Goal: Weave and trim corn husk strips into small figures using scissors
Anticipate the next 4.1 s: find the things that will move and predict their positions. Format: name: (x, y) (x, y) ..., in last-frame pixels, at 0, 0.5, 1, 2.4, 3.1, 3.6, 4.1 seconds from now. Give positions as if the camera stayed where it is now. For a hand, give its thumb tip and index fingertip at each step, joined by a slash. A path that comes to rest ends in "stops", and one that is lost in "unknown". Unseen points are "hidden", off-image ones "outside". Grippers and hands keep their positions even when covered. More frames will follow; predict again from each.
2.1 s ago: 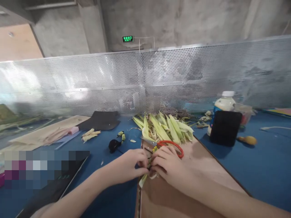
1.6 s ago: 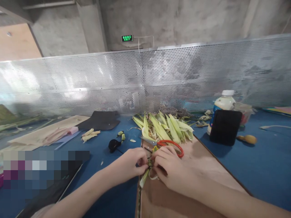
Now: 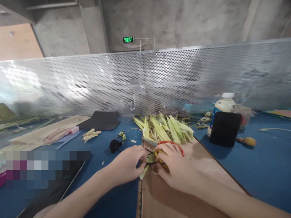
woven corn husk figure tied with black string: (149, 163) (149, 163) (151, 160) (154, 158) (151, 170) (150, 168) (151, 176)
left hand: (144, 163)/(145, 165) (147, 162)/(147, 166) (146, 152)/(147, 158) (142, 149)/(143, 155) (148, 158)/(146, 163) (148, 158)/(147, 160) (152, 167)/(153, 165)
right hand: (160, 163)/(159, 166) (154, 164)/(155, 165) (156, 158)/(153, 159) (163, 155)/(163, 160) (159, 164)/(161, 171) (160, 165)/(154, 167) (155, 172)/(148, 171)

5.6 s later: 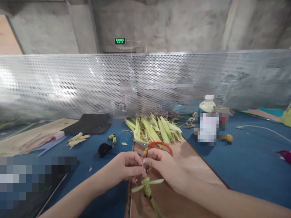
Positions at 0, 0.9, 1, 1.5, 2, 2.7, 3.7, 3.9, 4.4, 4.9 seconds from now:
woven corn husk figure tied with black string: (147, 186) (143, 180) (143, 180) (144, 182) (144, 183) (143, 181) (145, 186) (145, 185) (146, 186) (143, 183)
left hand: (147, 169)/(142, 170) (143, 165)/(143, 170) (142, 165)/(144, 169) (140, 165)/(139, 146) (143, 172)/(144, 161) (139, 164)/(144, 166) (141, 172)/(146, 158) (142, 172)/(145, 157) (144, 175)/(146, 161) (140, 174)/(144, 160)
right hand: (141, 161)/(142, 158) (140, 167)/(139, 157) (140, 169)/(138, 159) (140, 171)/(139, 168) (142, 166)/(144, 170) stops

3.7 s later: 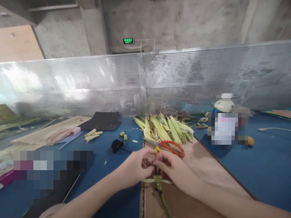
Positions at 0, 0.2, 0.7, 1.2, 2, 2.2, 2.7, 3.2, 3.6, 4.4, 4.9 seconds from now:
woven corn husk figure tied with black string: (158, 182) (158, 182) (159, 183) (155, 180) (155, 180) (155, 180) (156, 182) (155, 179) stops
left hand: (154, 168)/(158, 156) (155, 169)/(157, 155) (157, 172)/(158, 158) (152, 171)/(156, 158) (155, 170)/(156, 155) (153, 174)/(157, 155) (157, 176)/(157, 155) (152, 171)/(157, 158) (148, 170)/(157, 160) (138, 163)/(150, 169) (135, 162)/(145, 173)
right hand: (153, 161)/(158, 166) (154, 162)/(157, 167) (155, 163)/(156, 167) (154, 163)/(157, 168) (154, 162)/(156, 168) (154, 162)/(157, 169) (155, 163)/(157, 169) (155, 163)/(157, 168) (156, 164)/(156, 167) (164, 170)/(166, 171) (166, 171)/(166, 172)

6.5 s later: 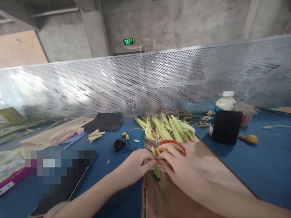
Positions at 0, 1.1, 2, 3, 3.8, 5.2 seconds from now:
woven corn husk figure tied with black string: (157, 171) (155, 173) (154, 180) (150, 167) (150, 172) (156, 174)
left hand: (157, 161)/(157, 169) (148, 165)/(149, 171) (149, 167)/(156, 165) (151, 151)/(151, 156) (155, 159)/(154, 159) (156, 162)/(154, 164)
right hand: (162, 159)/(158, 163) (165, 165)/(162, 170) (168, 171)/(159, 171) (157, 160)/(155, 161) (158, 165)/(156, 169) (156, 164)/(156, 167)

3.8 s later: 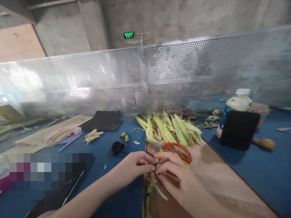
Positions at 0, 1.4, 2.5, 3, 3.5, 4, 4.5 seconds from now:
woven corn husk figure tied with black string: (151, 184) (158, 185) (160, 190) (158, 181) (156, 176) (158, 174) (155, 171)
left hand: (157, 169)/(156, 167) (158, 172)/(156, 173) (164, 176)/(163, 174) (158, 166)/(157, 168) (156, 161)/(155, 165) (155, 162)/(152, 165) (155, 160)/(151, 163)
right hand: (161, 175)/(158, 180) (159, 173)/(159, 177) (161, 175)/(166, 184) (157, 167)/(160, 173) (160, 165)/(161, 172) (162, 164)/(167, 172) (164, 160)/(168, 165)

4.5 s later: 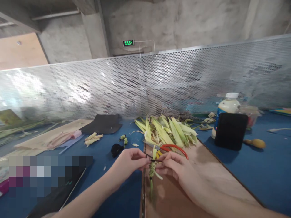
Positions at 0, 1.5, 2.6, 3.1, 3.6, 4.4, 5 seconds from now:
woven corn husk figure tied with black string: (152, 170) (147, 168) (153, 180) (150, 177) (147, 173) (148, 172) (147, 175)
left hand: (152, 159)/(149, 162) (144, 156)/(143, 160) (153, 165)/(154, 174) (150, 165)/(150, 171) (144, 160)/(145, 169) (144, 166)/(144, 171) (144, 168)/(144, 173)
right hand: (161, 158)/(164, 164) (161, 172)/(165, 178) (155, 164)/(161, 178) (155, 165)/(160, 180) (153, 168)/(160, 183) (157, 169)/(158, 170) (166, 173)/(158, 174)

